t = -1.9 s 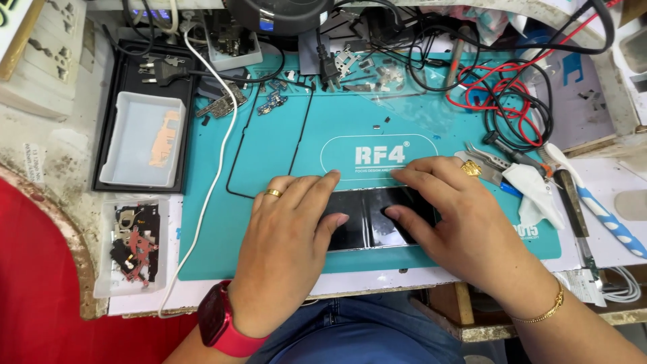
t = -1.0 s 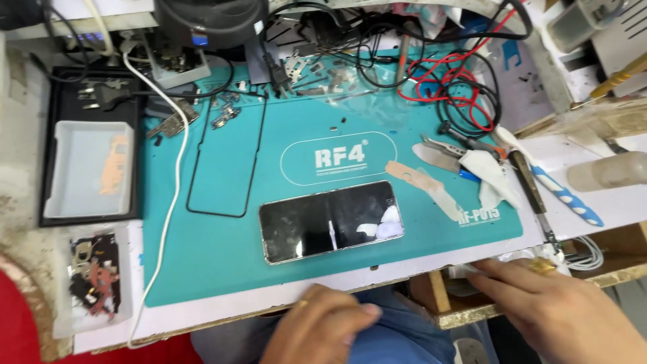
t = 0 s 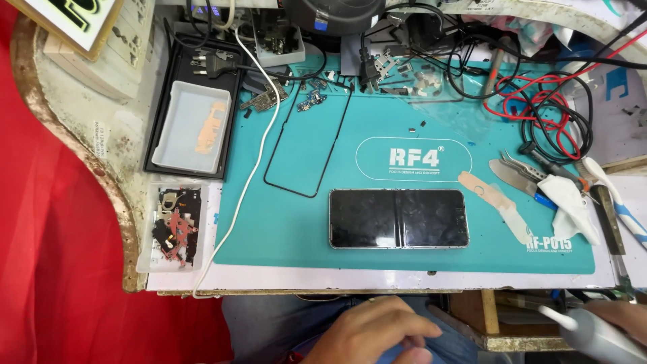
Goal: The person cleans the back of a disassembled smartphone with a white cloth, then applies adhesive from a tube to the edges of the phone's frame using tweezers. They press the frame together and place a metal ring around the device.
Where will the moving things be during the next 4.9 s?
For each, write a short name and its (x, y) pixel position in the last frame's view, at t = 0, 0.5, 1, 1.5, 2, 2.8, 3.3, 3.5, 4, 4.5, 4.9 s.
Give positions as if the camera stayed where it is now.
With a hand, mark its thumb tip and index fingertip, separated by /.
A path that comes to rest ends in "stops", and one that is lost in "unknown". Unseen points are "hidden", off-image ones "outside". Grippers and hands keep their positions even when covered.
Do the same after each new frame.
B-7000 glue tube: (596, 334) (440, 347) (403, 312) (325, 145) (359, 128) (345, 144) (358, 161) (356, 159) (341, 146) (344, 156) (345, 156)
small white glue cap: (557, 317) (490, 352) (456, 312) (495, 244) (524, 194) hidden hidden hidden hidden hidden hidden
curved metal tweezers: (523, 168) (523, 168) (523, 168) (525, 167) (542, 160) (451, 124) (440, 123) (440, 124) (445, 127) (437, 137) (438, 137)
left hand: (428, 349)/(440, 331) (438, 319)/(447, 300) (448, 340)/(423, 270) (368, 155)/(341, 132) (368, 144)/(360, 112) (375, 155)/(368, 131) (371, 184)/(369, 164) (370, 181)/(367, 162) (376, 158)/(354, 138) (386, 168)/(352, 148) (386, 167)/(354, 148)
right hand: (583, 337)/(567, 318) (506, 363)/(473, 330) (461, 323)/(455, 298) (526, 205)/(523, 194) (564, 165)/(563, 155) (464, 123)/(452, 118) (456, 121)/(449, 121) (454, 121)/(446, 123) (461, 124)/(454, 127) (453, 134)/(450, 134) (454, 133)/(450, 135)

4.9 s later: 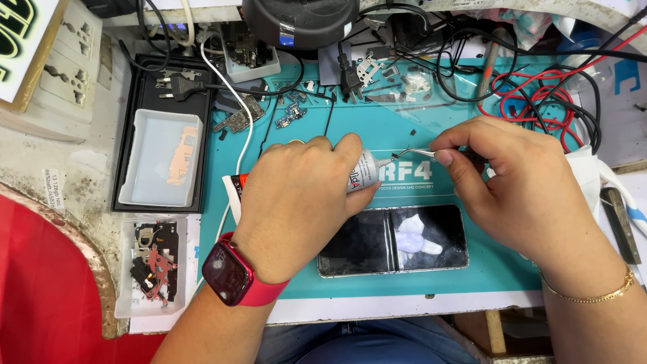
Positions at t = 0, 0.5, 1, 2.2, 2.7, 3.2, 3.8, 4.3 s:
curved metal tweezers: (428, 153) (428, 153) (427, 154) (414, 162) stops
left hand: (375, 188)/(336, 172) (373, 183)/(333, 168) (373, 188)/(336, 171) (323, 184)/(326, 170) stops
right hand: (445, 151)/(440, 153) (443, 151)/(438, 151) (443, 151)/(439, 153) (453, 152)/(426, 165) (458, 153)/(429, 164) stops

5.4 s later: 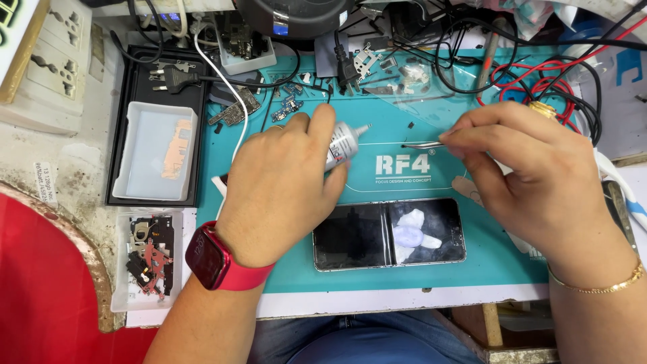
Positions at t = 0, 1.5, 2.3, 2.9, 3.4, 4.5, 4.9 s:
B-7000 glue tube: (311, 160) (289, 167) stops
curved metal tweezers: (432, 145) (404, 196) stops
tiny black hinge piece: (403, 146) (380, 202) stops
left hand: (338, 163)/(319, 139) (349, 215)/(365, 198) (364, 228)/(378, 197) (370, 226)/(379, 198) stops
right hand: (463, 142)/(449, 149) (443, 188)/(413, 189) (440, 187)/(412, 187) (437, 188)/(411, 187) (437, 188)/(411, 188) (439, 186)/(411, 187) (431, 189)/(411, 188)

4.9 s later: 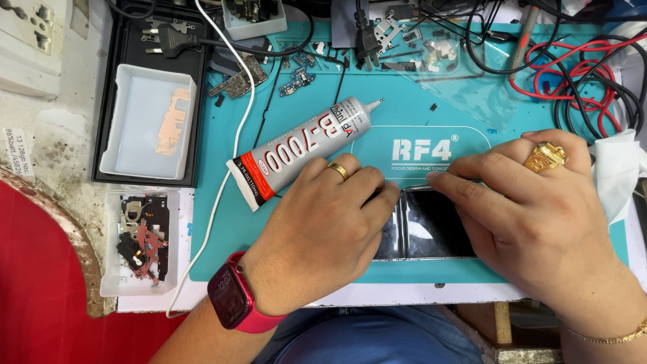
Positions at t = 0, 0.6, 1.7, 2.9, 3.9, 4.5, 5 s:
curved metal tweezers: (425, 186) (447, 166) (438, 169) outside (409, 181) (402, 183) (501, 160)
white cloth: (618, 171) (618, 171) (618, 171) (617, 165) (406, 190) (404, 193) (508, 199)
left hand: (385, 214)/(394, 186) (384, 213)/(394, 188) (384, 216)/(389, 188) (358, 192)/(375, 176) (302, 169)/(332, 144) stops
right hand: (455, 180)/(433, 177) (423, 179)/(433, 182) (410, 187)/(424, 181) (628, 162)/outside (407, 189)/(406, 184) (401, 190)/(400, 185) (492, 167)/(492, 160)

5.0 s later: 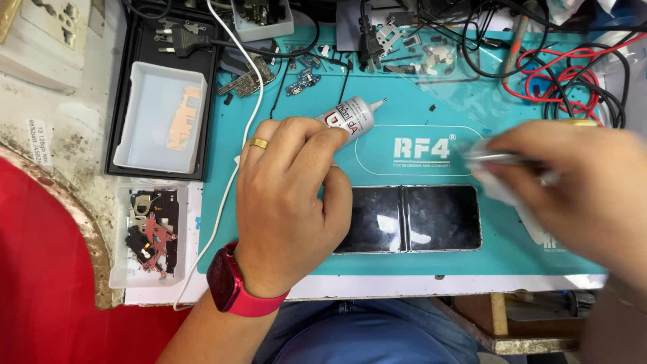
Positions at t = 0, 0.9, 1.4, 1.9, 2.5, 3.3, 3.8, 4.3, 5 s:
B-7000 glue tube: (311, 139) (311, 139) (311, 139) (311, 139) (311, 139) (327, 139) (340, 143) (351, 154) (352, 154)
curved metal tweezers: (497, 158) (436, 97) (455, 176) (443, 192) (435, 182) (456, 139) (460, 123) (451, 130) (448, 130)
white cloth: (505, 192) (609, 152) stops
tiny black hinge piece: (432, 107) (421, 158) (415, 191) (410, 190) (395, 180) (416, 132) (423, 109) (414, 118) (413, 121)
left hand: (316, 162)/(344, 139) (326, 164)/(351, 142) (412, 194)/(403, 195) (407, 187)/(399, 190) (391, 176)/(385, 183) (363, 147)/(356, 115) (382, 148)/(356, 121) (406, 157)/(373, 116) (407, 156)/(374, 116)
right hand: (489, 164)/(489, 158) (444, 109)/(448, 100) (427, 193)/(455, 179) (421, 197)/(443, 184) (458, 183)/(442, 174) (477, 146)/(466, 149) (478, 132)/(466, 131) (469, 137)/(456, 139) (467, 137)/(455, 139)

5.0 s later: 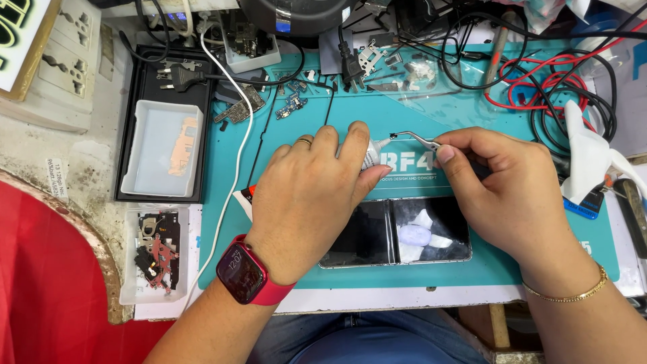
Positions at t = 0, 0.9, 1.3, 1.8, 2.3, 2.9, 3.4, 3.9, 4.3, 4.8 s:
B-7000 glue tube: (334, 171) (333, 170) (331, 169) (331, 168) (330, 169) (308, 173) stops
curved metal tweezers: (428, 143) (428, 143) (428, 142) (428, 142) (428, 142) (414, 155) (413, 156) (414, 155) (413, 154) (437, 148)
tiny black hinge piece: (393, 135) (393, 135) (393, 133) (393, 134) (393, 134) (383, 153) (381, 155) (382, 152) (383, 152) (401, 149)
left hand: (388, 170)/(352, 134) (391, 171)/(354, 132) (386, 169)/(350, 129) (387, 169)/(351, 129) (386, 168)/(350, 130) (363, 161)/(336, 153) (367, 163)/(338, 157) (367, 163)/(337, 157) (367, 166)/(338, 158) (361, 160)/(329, 155)
right hand: (446, 149)/(435, 150) (446, 149)/(436, 150) (446, 149)/(436, 150) (446, 149)/(436, 148) (446, 149)/(435, 149) (441, 152)/(433, 155) (442, 151)/(434, 157) (444, 150)/(435, 157) (441, 151)/(435, 157) (459, 148)/(453, 152)

